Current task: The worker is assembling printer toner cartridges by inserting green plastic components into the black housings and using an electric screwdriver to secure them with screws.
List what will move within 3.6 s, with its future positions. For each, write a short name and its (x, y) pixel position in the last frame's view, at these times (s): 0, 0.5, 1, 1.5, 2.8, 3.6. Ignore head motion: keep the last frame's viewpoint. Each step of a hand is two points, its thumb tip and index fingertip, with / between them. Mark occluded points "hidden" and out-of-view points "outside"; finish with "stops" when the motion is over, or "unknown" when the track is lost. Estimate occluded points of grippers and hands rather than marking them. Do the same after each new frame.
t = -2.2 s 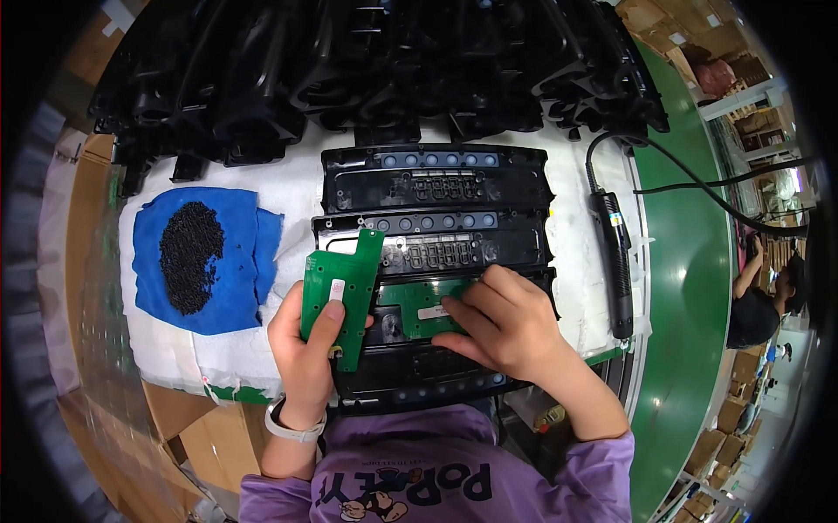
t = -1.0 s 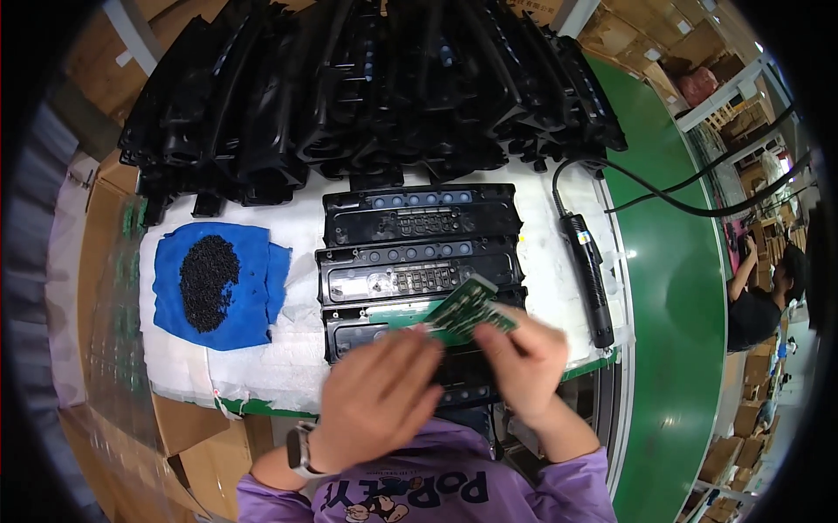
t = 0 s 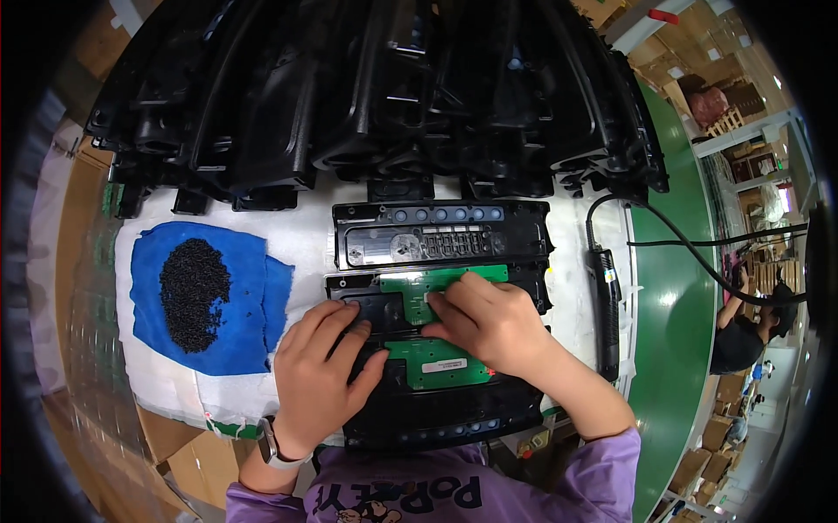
clear plastic tray: (107, 373) (107, 373) (101, 430) (125, 506) (201, 469) hidden
left hand: (379, 355)/(362, 329) (374, 356)/(361, 328) (152, 432)/(128, 428) (136, 511)/outside (187, 515)/(184, 510) (165, 381)/(162, 377)
right hand: (444, 325)/(439, 299) (455, 323)/(440, 300) (473, 401)/(465, 386) (430, 480)/(411, 473) outside (331, 495)/(326, 488)

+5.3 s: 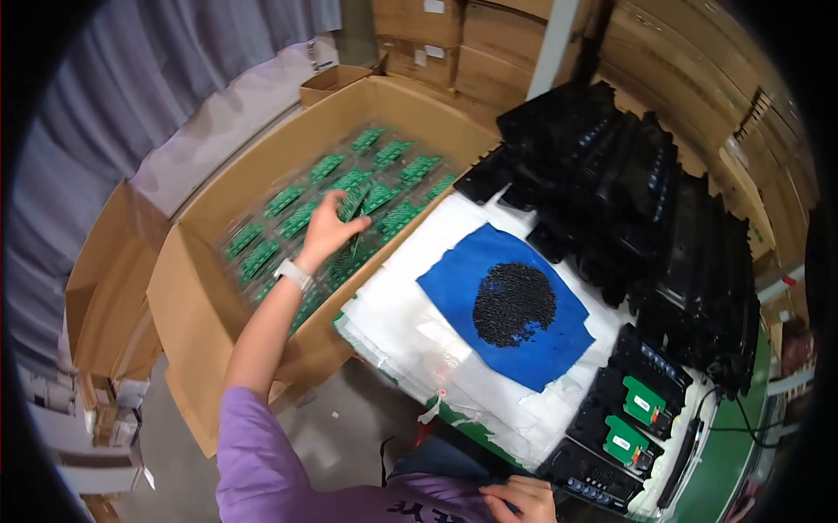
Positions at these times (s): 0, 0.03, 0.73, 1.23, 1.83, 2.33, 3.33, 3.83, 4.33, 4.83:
green circuit board: (357, 209) (359, 201) (580, 498) (671, 409) (661, 366) (656, 370) (667, 375) stops
green circuit board: (350, 201) (352, 193) (572, 470) (632, 373) (625, 368) (622, 365) (639, 469) (598, 485) (595, 481) (601, 485)
left hand: (364, 221)/(343, 201) (368, 208)/(344, 187) (571, 494)/(590, 460) (648, 364)/(640, 370) (631, 371)/(628, 373) (630, 365)/(623, 374) (630, 484)/(635, 445) (561, 495)/(594, 464) (564, 491)/(582, 476) (527, 302)/(523, 290)
right hand: (493, 498)/(491, 492) (492, 498)/(489, 492) (581, 515)/(592, 504) (662, 436)/(675, 418) (658, 387)/(663, 377) (649, 391)/(656, 382) (634, 483)/(645, 471) (608, 486)/(611, 475) (593, 493)/(605, 484) (658, 490)/(665, 486)

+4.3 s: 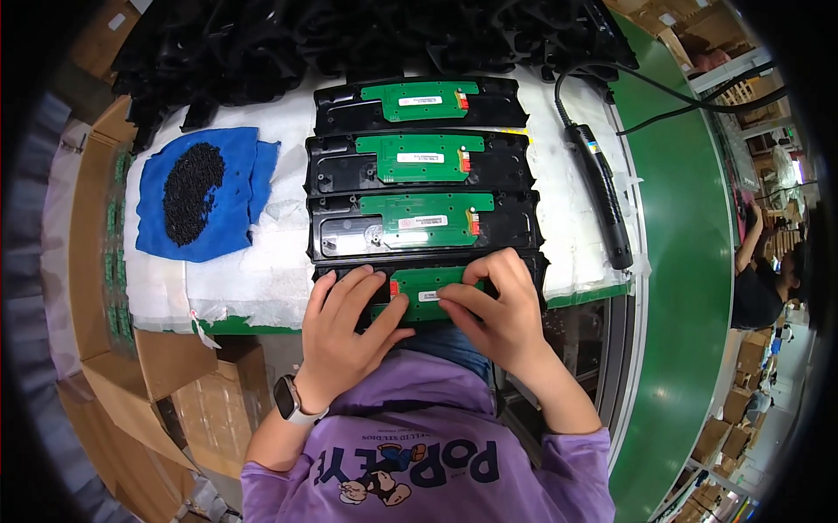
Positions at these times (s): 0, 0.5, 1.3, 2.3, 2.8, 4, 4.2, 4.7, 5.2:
black electric screwdriver: (601, 194) (601, 194) (592, 175) (514, 123) (662, 3) outside outside outside outside
handful of small black screws: hidden (171, 197) (187, 176) (364, 99) (377, 115) (395, 134) (367, 123) (341, 100) (344, 106)
left hand: (404, 330)/(401, 301) (181, 197)/(169, 193) (172, 166)/(177, 164) (367, 82)/(377, 87) (363, 96)/(377, 103) (401, 127)/(412, 129) (374, 118)/(380, 123) (348, 95)/(355, 97) (348, 101)/(356, 94)
right hand: (457, 307)/(455, 289) (568, 252)/(573, 239) (588, 198)/(608, 171) (513, 156)/(503, 125) (704, 53)/outside outside outside outside outside

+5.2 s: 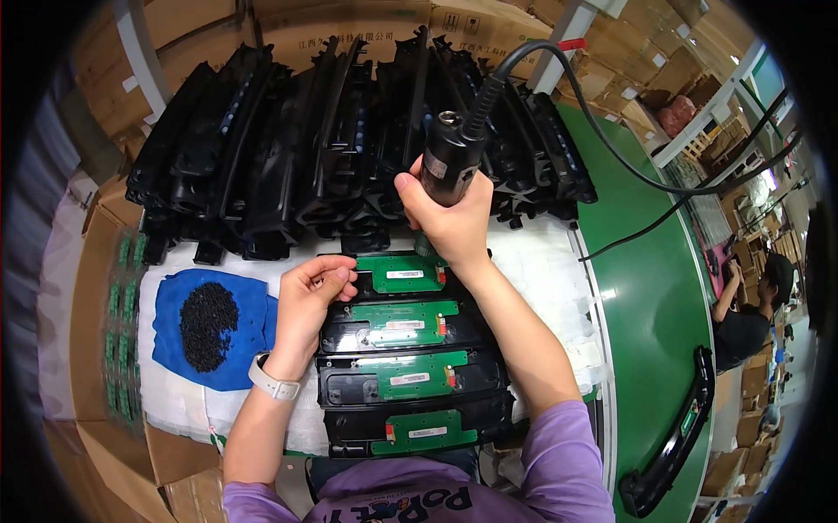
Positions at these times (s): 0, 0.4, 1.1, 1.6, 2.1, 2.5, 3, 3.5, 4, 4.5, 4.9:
black electric screwdriver: (445, 180) (502, 180) (518, 211) (506, 204) (473, 189) (469, 186) (454, 191) (536, 220) (522, 219) (465, 203) (441, 207)
handful of small black screws: (343, 273) (351, 279) (372, 300) (376, 300) (333, 282) (338, 280) (356, 287) (369, 300) (375, 302) (334, 281) (337, 279)
left hand: (347, 270)/(353, 261) (351, 275)/(354, 263) (372, 301)/(375, 287) (371, 294)/(377, 281) (329, 269)/(341, 262) (340, 269)/(353, 276) (361, 279)/(366, 291) (378, 299)/(373, 298) (384, 307)/(382, 303) (330, 267)/(342, 262) (342, 268)/(355, 279)
right hand: (405, 174)/(416, 180) (455, 171)/(455, 154) (556, 178)/(506, 157) (536, 160)/(504, 155) (422, 199)/(432, 184) (421, 189)/(433, 185) (409, 194)/(422, 196) (591, 206)/(541, 167) (564, 212)/(501, 183) (413, 215)/(419, 196) (388, 227)/(408, 227)

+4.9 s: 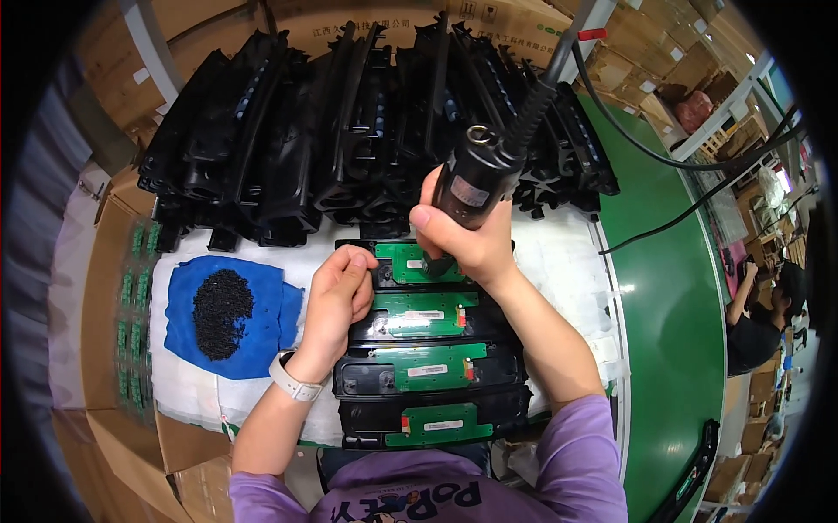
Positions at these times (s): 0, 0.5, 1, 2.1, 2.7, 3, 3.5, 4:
black electric screwdriver: (466, 194) (560, 206) (547, 205) (425, 170) (513, 206) (515, 199) (554, 195) (539, 194)
handful of small black screws: (356, 265) (386, 281) (392, 288) (335, 255) (372, 278) (375, 280) stops
left hand: (362, 255)/(375, 266) (393, 278)/(392, 284) (399, 285)/(396, 288) (336, 244)/(351, 255) (361, 253)/(395, 255) (375, 262)/(400, 266) (389, 274)/(392, 272) (386, 278)/(394, 282)
right hand: (412, 213)/(432, 213) (616, 194)/(553, 160) (586, 188)/(532, 159) (381, 178)/(396, 190) (512, 215)/(468, 174) (516, 204)/(470, 170) (591, 188)/(530, 150) (573, 179)/(517, 152)

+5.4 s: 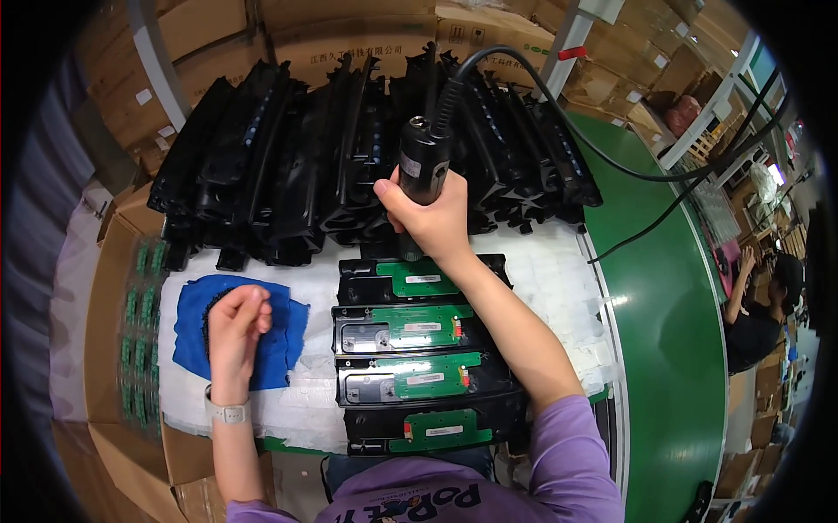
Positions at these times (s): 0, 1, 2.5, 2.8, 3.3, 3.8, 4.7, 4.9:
black electric screwdriver: (420, 183) (508, 214) (431, 206) (423, 211) (475, 211) (477, 221) (405, 196) (395, 192)
handful of small black screws: (254, 302) (364, 291) (343, 296) (344, 293) (352, 296) (358, 302) (338, 283) (342, 284)
left hand: (256, 291)/(265, 294) (361, 286)/(374, 286) (351, 291)/(351, 295) (351, 285)/(357, 300) (351, 284)/(363, 306) (359, 293)/(363, 304) (340, 279)/(346, 279) (347, 282)/(351, 277)
right hand: (383, 185)/(396, 197) (540, 202)/(494, 177) (391, 213)/(399, 206) (377, 228)/(395, 232) (478, 188)/(440, 178) (518, 198)/(467, 184) (365, 202)/(370, 188) (356, 199)/(365, 199)

